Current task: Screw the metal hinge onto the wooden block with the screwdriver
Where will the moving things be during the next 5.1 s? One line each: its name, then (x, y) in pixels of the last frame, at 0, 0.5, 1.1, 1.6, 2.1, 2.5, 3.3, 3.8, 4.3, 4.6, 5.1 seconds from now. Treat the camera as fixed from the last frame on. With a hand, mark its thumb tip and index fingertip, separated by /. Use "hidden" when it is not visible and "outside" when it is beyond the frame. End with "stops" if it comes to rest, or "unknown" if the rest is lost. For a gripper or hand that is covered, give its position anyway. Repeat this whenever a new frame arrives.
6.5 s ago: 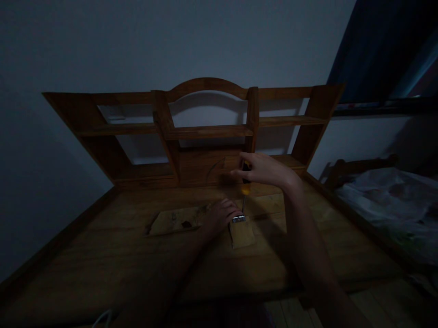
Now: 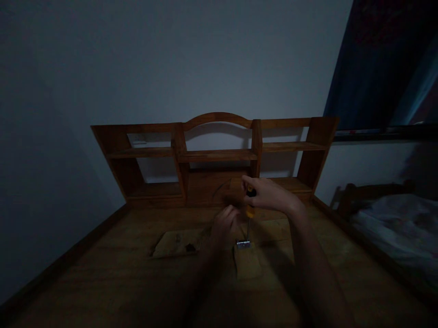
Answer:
left hand: (234, 217)/(242, 215) (241, 233)/(247, 234) (236, 230)/(243, 232) (245, 241)/(249, 241) (248, 241)/(248, 239) stops

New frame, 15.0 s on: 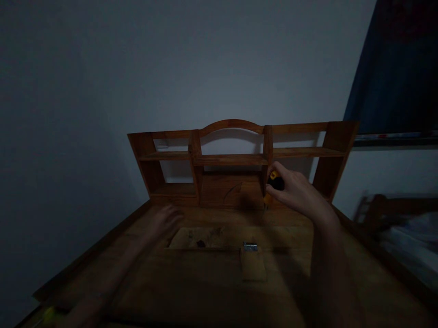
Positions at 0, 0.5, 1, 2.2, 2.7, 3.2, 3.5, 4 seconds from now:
yellow and black screwdriver: (271, 191) (264, 198) (245, 209) (247, 210) stops
left hand: (191, 214)/(191, 213) (236, 262)/(245, 236) (243, 257)/(245, 247) (244, 253)/(244, 250) stops
right hand: (270, 186)/(269, 178) (262, 193)/(259, 184) (247, 205)/(245, 199) (247, 204)/(245, 199) (247, 203)/(247, 198) (246, 203)/(247, 199) (244, 201)/(246, 198) (240, 197)/(250, 192)

